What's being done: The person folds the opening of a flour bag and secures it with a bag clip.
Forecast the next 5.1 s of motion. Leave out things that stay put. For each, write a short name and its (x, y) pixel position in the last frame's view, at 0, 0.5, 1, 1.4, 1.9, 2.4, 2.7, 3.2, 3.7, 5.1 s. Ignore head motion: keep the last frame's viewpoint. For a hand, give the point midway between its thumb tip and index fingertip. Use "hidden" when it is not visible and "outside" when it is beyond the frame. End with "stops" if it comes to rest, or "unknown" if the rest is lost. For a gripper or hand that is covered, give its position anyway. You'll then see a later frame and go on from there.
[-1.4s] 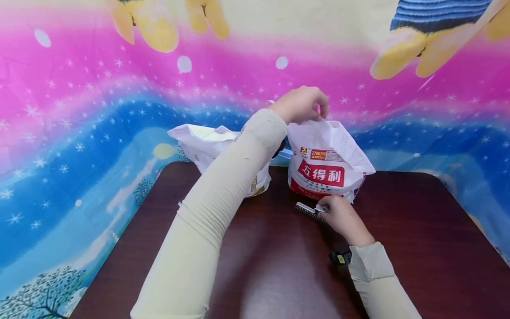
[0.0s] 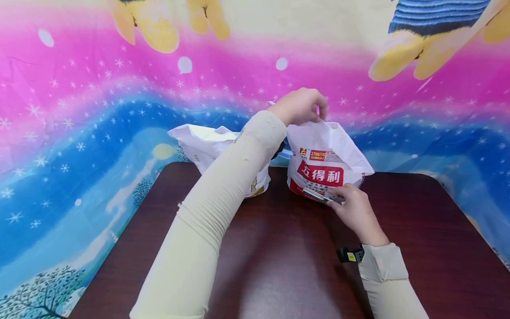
white and black bag clip: (322, 197) (323, 191) (324, 189) (326, 187) (330, 182) (335, 179) (338, 177) (341, 173) (347, 167) (363, 158)
right hand: (332, 198) (334, 194) (335, 191) (337, 188) (342, 183) (347, 180) (351, 177) (357, 175) (363, 170) (377, 155)

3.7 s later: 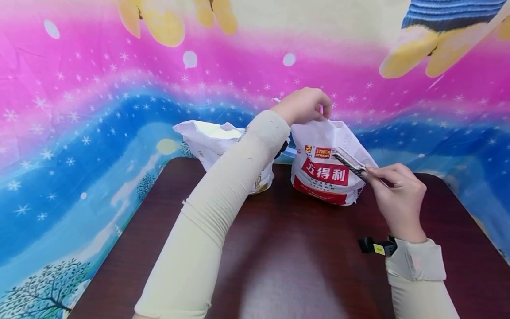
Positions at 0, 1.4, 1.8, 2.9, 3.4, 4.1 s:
white and black bag clip: (355, 167) (371, 157) (371, 156) (362, 154) (360, 152) (356, 148)
right hand: (371, 169) (386, 154) (384, 153) (376, 149) (373, 148) (370, 144)

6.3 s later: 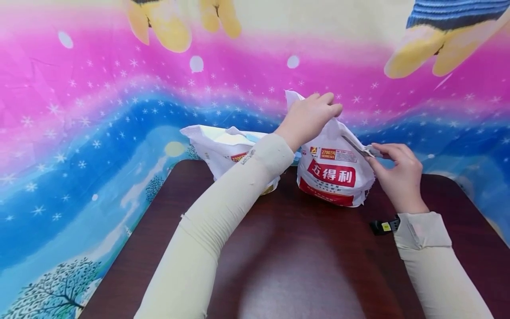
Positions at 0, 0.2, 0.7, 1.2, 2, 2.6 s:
left hand: (337, 118) (337, 118) (339, 120) (319, 119) (250, 102) (189, 109)
right hand: (374, 150) (375, 150) (380, 151) (396, 150) (419, 159) (431, 166)

